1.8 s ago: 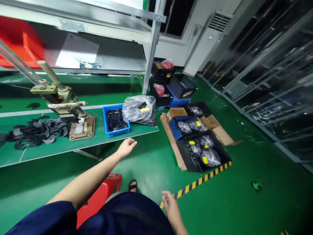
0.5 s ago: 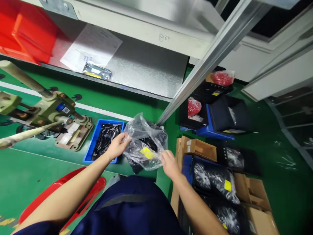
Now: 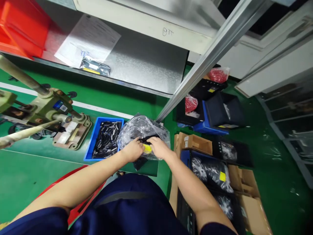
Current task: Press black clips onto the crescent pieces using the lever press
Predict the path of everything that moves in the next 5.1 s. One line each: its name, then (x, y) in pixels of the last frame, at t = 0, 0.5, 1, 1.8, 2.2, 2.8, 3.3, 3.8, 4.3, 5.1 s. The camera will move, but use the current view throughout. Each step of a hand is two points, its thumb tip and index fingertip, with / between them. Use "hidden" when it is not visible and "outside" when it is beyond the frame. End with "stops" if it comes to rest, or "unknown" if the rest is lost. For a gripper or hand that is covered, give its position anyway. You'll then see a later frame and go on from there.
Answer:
handful of black clips: hidden hidden hidden hidden hidden (144, 131) (136, 128) (108, 126) hidden hidden
left hand: (140, 155)/(144, 150) (141, 138)/(141, 133) (135, 144)/(133, 127) (138, 145)/(137, 128) (144, 139)/(140, 127) (142, 123)/(144, 129) (132, 121)/(137, 127) (101, 118)/(108, 123) (106, 126)/(108, 127) (144, 136)/(139, 128)
right hand: (153, 144)/(148, 140) (147, 136)/(145, 129) unknown

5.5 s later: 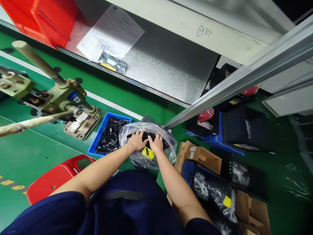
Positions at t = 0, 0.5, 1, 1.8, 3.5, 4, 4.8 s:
left hand: (149, 138)/(144, 131) (146, 133)/(145, 130) (147, 127)/(147, 128) (145, 125)/(147, 128) (87, 142)/(88, 139) (90, 145)/(90, 144) (136, 164)/(143, 148)
right hand: (150, 136)/(156, 133) (149, 134)/(152, 132) (151, 132)/(153, 131) (151, 132)/(152, 129) (161, 164)/(164, 166) (161, 159)/(161, 163) (170, 161)/(172, 163)

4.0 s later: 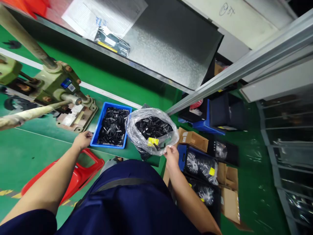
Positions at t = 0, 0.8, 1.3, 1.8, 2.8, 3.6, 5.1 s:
handful of black clips: hidden hidden hidden hidden hidden (150, 125) (115, 118)
left hand: (91, 138)/(91, 137) (145, 150)/(150, 135) (145, 155)/(148, 155) (146, 154)/(149, 154) (152, 136)/(144, 122) (150, 121)/(148, 121) (112, 114)/(111, 112)
right hand: (167, 143)/(167, 147) (178, 143)/(178, 145) (176, 127)/(182, 126) (177, 125)/(177, 126) (154, 124)/(159, 121) (151, 123)/(154, 122) (117, 116)/(120, 111)

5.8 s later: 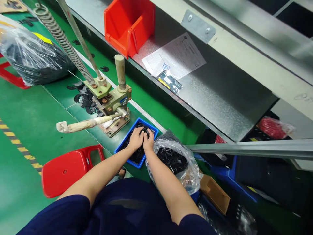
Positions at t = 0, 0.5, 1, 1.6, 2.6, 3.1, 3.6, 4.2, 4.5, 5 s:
handful of black clips: hidden hidden hidden hidden (167, 160) (171, 159) (173, 154) (134, 143) hidden hidden
left hand: (143, 132)/(144, 128) (144, 142)/(146, 135) (148, 144)/(149, 136) (151, 158)/(154, 151) (168, 169)/(166, 157) (176, 157)/(171, 155) (180, 152)/(176, 151) (136, 139)/(135, 140) (133, 141)/(133, 140) (132, 155)/(132, 147)
right hand: (146, 133)/(147, 129) (151, 133)/(151, 129) (173, 162)/(169, 158) (171, 163)/(173, 160) (167, 161)/(169, 159) (170, 156)/(171, 155) (179, 156)/(176, 147) (136, 138)/(138, 138) (138, 135)/(141, 133) (146, 137)/(144, 136)

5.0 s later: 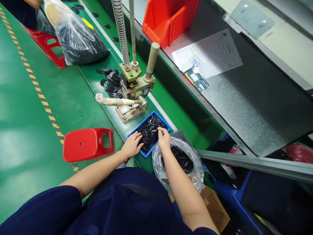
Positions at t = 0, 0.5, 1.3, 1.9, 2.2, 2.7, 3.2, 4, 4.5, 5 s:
handful of black clips: hidden hidden hidden hidden hidden hidden (167, 156) (187, 167) (182, 164) (151, 134)
left hand: (142, 144)/(143, 137) (151, 144)/(152, 132) (150, 145)/(151, 134) (155, 170)/(161, 170) (158, 163)/(161, 165) (157, 170)/(160, 172) (156, 172)/(158, 172) (153, 171)/(154, 169) (152, 171)/(154, 167) (144, 147)/(146, 138)
right hand: (160, 130)/(157, 129) (168, 153)/(173, 148) (162, 163)/(169, 153) (163, 159)/(171, 152) (159, 162)/(171, 151) (158, 162)/(165, 152) (161, 161)/(164, 153) (183, 165)/(185, 160) (178, 164)/(180, 158) (150, 136)/(150, 131)

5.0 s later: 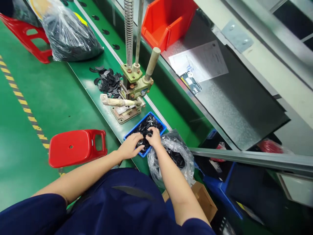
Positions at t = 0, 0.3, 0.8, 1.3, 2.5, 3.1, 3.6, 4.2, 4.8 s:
handful of black clips: hidden hidden hidden hidden hidden (171, 158) (177, 163) (163, 141) (151, 130)
left hand: (143, 147)/(145, 138) (145, 143)/(147, 127) (144, 145)/(146, 134) (151, 138)/(154, 130) (142, 151)/(145, 143) (142, 152)/(146, 143) (147, 148)/(151, 140) (144, 143)/(147, 135) (142, 143)/(142, 130)
right hand: (148, 136)/(148, 131) (145, 134)/(146, 126) (155, 122)/(157, 121) (177, 135)/(173, 133) (159, 160)/(163, 151) (170, 159)/(169, 154) (174, 165)/(174, 161) (158, 140)/(160, 137) (147, 129)/(149, 126)

